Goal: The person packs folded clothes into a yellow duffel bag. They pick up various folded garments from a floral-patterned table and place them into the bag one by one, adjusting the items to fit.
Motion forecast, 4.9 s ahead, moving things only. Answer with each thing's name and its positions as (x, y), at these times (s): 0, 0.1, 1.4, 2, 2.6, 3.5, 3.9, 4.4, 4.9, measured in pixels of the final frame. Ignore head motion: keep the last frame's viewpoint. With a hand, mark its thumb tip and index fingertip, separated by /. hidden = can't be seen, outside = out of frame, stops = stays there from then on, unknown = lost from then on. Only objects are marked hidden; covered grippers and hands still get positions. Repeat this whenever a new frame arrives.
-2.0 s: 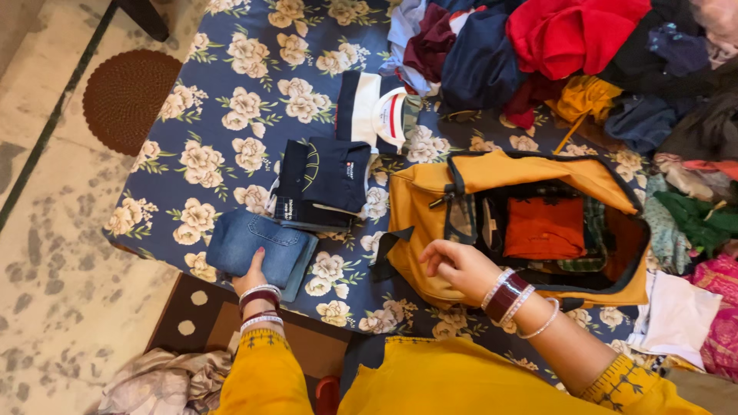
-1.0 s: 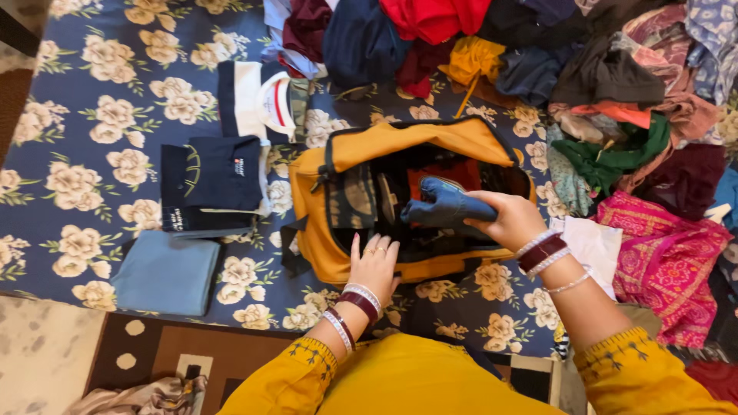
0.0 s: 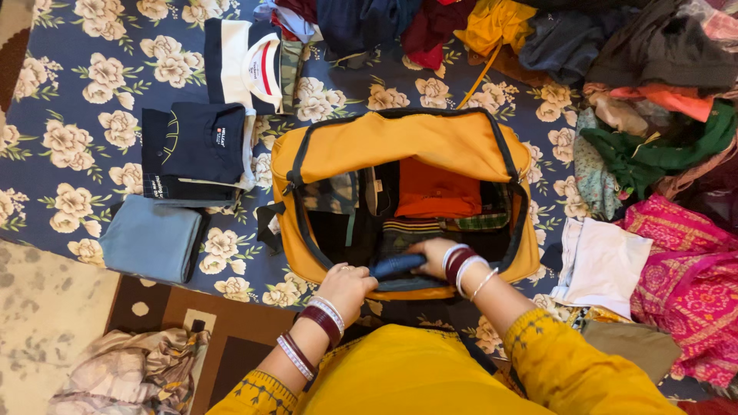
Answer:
yellow duffel bag: (404, 202) (405, 201) (404, 204) (411, 204) (411, 204) (411, 204) (411, 204) (411, 204) (419, 195)
folded dark blue jeans: (398, 265) (399, 255) (400, 238) (414, 223) stops
folded light blue garment: (151, 239) (151, 239) (151, 239) (151, 239) (179, 252) (177, 247) (126, 247) (356, 233) (487, 216)
left hand: (360, 295)/(373, 289) (360, 290)/(373, 283) (362, 292)/(373, 278) (248, 224)/(251, 221) (192, 269)/(190, 292) (185, 258)/(196, 261) (141, 250)/(144, 239) (352, 268)/(362, 233) (447, 283)/(453, 270)
right hand: (416, 273)/(409, 257) (412, 263)/(412, 247) (412, 259)/(388, 213) (385, 223)/(381, 212) (310, 225)/(309, 215) (305, 231)/(304, 220) (309, 242)/(308, 231) (416, 219)/(410, 185) (504, 215)/(490, 182)

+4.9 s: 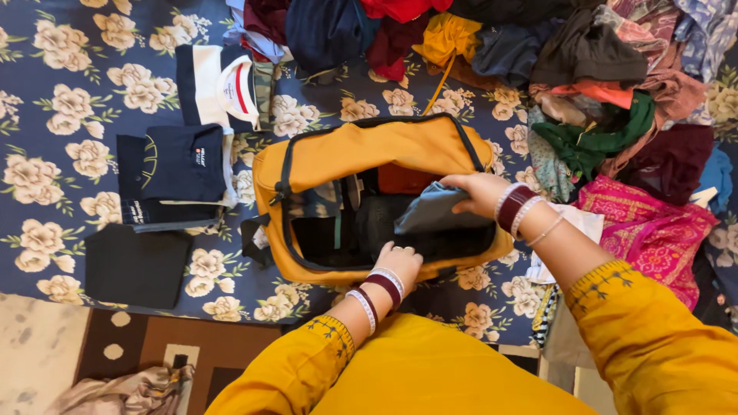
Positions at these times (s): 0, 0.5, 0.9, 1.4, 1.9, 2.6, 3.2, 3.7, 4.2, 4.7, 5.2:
yellow duffel bag: (381, 199) (372, 196) (370, 203) (357, 215) (354, 222) (351, 229) (346, 223) (354, 214) (383, 179) (393, 191) (419, 183)
folded light blue garment: (441, 211) (440, 227) (451, 203) (449, 222) (456, 224) (466, 244) (452, 218) (451, 202) stops
left hand: (412, 278)/(416, 265) (419, 274)/(424, 270) (428, 234)/(439, 219) (444, 243)/(466, 239) (431, 244)/(454, 226) (453, 249)/(469, 237) (422, 240)/(442, 216) (420, 217)/(427, 192) (350, 89)/(342, 65) (338, 169)/(337, 145) (148, 253)/(141, 256)
right hand: (456, 211)/(442, 183) (442, 216)/(431, 199) (476, 203)/(477, 182) (490, 211)/(500, 210) (487, 205)/(497, 207) (493, 219)/(494, 214) (491, 194)/(484, 188) (492, 198)/(497, 187) (430, 255)/(428, 221) (414, 237)/(415, 215) (283, 218)/(278, 199)

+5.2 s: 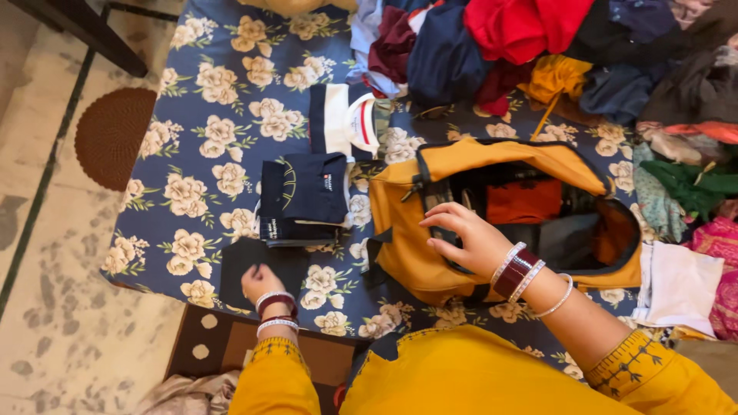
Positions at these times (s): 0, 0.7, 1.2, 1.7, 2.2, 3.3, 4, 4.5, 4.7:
yellow duffel bag: (505, 221) (505, 221) (505, 221) (505, 221) (477, 216) (489, 228) (499, 222) (504, 218) (504, 226)
folded black garment: (263, 271) (254, 272) (226, 230) (525, 235) (592, 223) (441, 256) (447, 246) (475, 234) (475, 234)
left hand: (262, 263)/(254, 266) (243, 281)/(248, 287) (238, 245)/(228, 232) (472, 252)/(478, 230) (471, 273)/(466, 248) (434, 290)/(439, 291) (446, 278)/(448, 277) (451, 269)/(453, 265) (430, 241)/(431, 231)
right hand: (429, 243)/(423, 225) (411, 235)/(405, 218) (434, 243)/(426, 225) (586, 225)/(536, 197) (594, 229)/(584, 206) (428, 262)/(412, 239) (445, 281)/(412, 257) (436, 238)/(430, 225) (480, 200)/(472, 195)

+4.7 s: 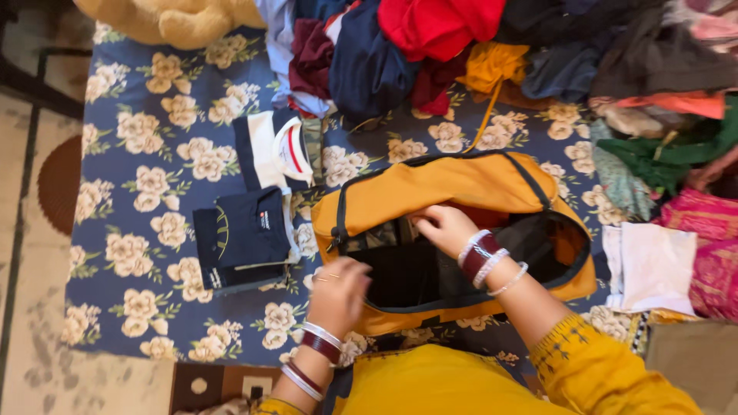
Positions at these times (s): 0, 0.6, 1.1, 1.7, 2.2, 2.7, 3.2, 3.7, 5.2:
yellow duffel bag: (452, 240) (462, 245) (462, 245) (462, 245) (467, 234) (477, 231) (474, 225) (471, 235) (469, 234)
navy T-shirt with yellow print: (250, 228) (264, 226) (257, 227) (489, 286) (469, 252) (394, 234) (399, 222) (403, 251) (405, 256)
left hand: (364, 282)/(363, 271) (253, 242)/(227, 250) (262, 236)/(236, 227) (449, 292)/(435, 261) (388, 193)/(384, 174) (360, 225)/(373, 199) (372, 224)/(374, 180) (362, 252)/(380, 228) (252, 236)/(242, 240)
right hand: (415, 223)/(409, 217) (471, 250)/(465, 240) (438, 274)/(433, 264) (513, 284)/(494, 263) (474, 248)/(469, 241) (383, 229)/(398, 206) (371, 253)/(359, 232) (377, 244)/(378, 223) (465, 280)/(458, 258)

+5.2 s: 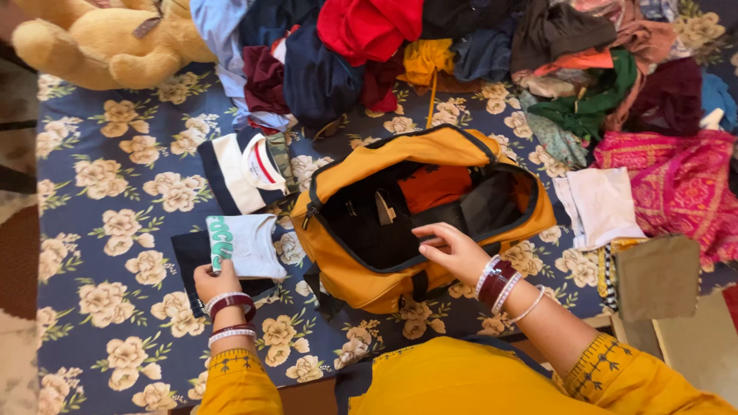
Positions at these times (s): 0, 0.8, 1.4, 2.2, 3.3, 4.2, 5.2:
yellow duffel bag: (421, 217) (421, 217) (421, 217) (421, 217) (407, 207) (409, 203) (424, 204)
pale T-shirt with green FOCUS print: (244, 246) (257, 252) (303, 278) (379, 217) (383, 212) (373, 195) (387, 185)
navy polo shirt with white text: (196, 263) (196, 263) (196, 263) (196, 263) (196, 263) (196, 263) (228, 271)
left hand: (227, 261)/(217, 268) (256, 271)/(245, 273) (285, 295)/(281, 283) (328, 250)/(325, 243) (315, 214)/(322, 172) (317, 219)/(320, 183) (194, 294)/(182, 296)
right hand: (423, 249)/(415, 233) (438, 248)/(429, 233) (413, 271)/(402, 230) (394, 219)/(393, 212) (398, 199)/(386, 186) (353, 227)/(346, 194) (367, 224)/(362, 226)

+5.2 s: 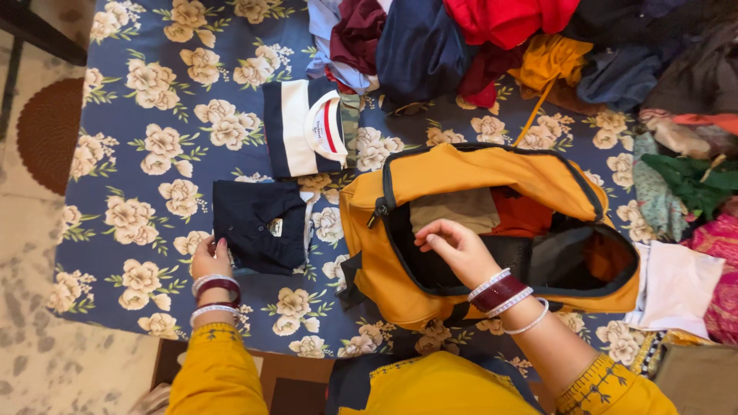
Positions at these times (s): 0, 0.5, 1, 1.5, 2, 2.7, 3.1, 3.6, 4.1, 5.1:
yellow duffel bag: (484, 234) (484, 234) (484, 234) (484, 234) (484, 234) (484, 230) (495, 218) (481, 231) (459, 235) (471, 227)
navy polo shirt with white text: (259, 226) (265, 216) (252, 227) (397, 265) (502, 284) (577, 199) (549, 182) (509, 218) (496, 215) (501, 204)
left hand: (221, 239)/(208, 237) (236, 215)/(214, 213) (212, 222)/(195, 208) (350, 278)/(336, 249) (458, 268)/(436, 246) (424, 292)/(431, 293) (434, 278)/(440, 279) (460, 227)/(472, 213) (495, 150)/(524, 130) (479, 154)/(512, 134)
right hand: (431, 239)/(423, 238) (430, 259)/(423, 252) (444, 265)/(434, 259) (495, 252)/(456, 236) (570, 305)/(545, 277) (610, 202)/(600, 189) (571, 183)/(564, 172) (527, 221)/(521, 223) (521, 219)/(511, 233) (467, 196)/(500, 169)

